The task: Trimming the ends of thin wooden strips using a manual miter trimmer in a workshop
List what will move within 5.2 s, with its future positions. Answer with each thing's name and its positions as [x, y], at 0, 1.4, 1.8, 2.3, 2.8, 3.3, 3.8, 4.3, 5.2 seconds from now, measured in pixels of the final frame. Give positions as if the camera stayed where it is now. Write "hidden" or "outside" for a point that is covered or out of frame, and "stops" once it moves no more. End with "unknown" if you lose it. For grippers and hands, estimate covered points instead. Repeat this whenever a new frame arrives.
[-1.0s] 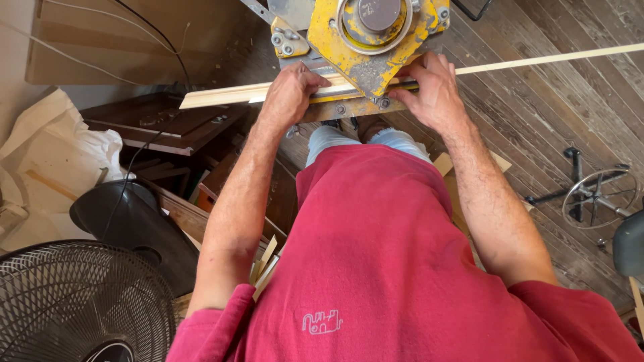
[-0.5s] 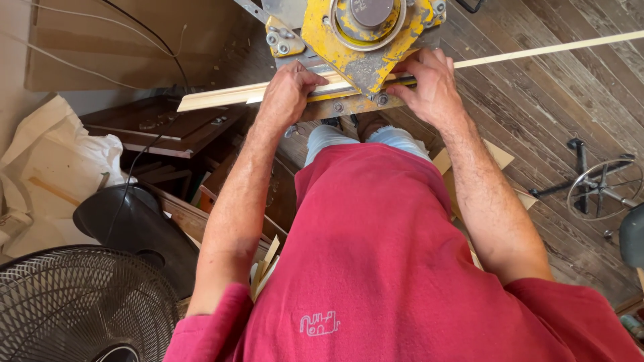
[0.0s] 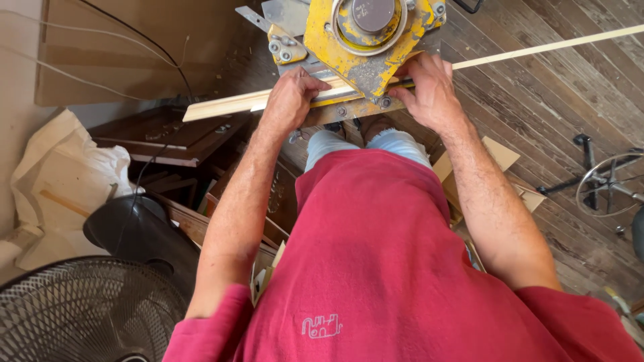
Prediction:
long thin pale wooden strip: [401, 76] [370, 80] [370, 80] [372, 78] [369, 80] stops

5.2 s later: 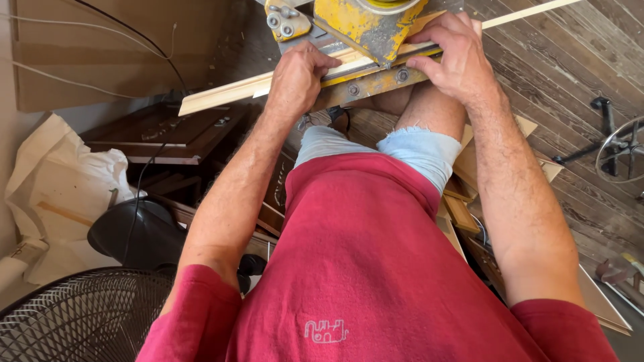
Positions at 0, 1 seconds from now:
long thin pale wooden strip: [382, 52] [367, 61]

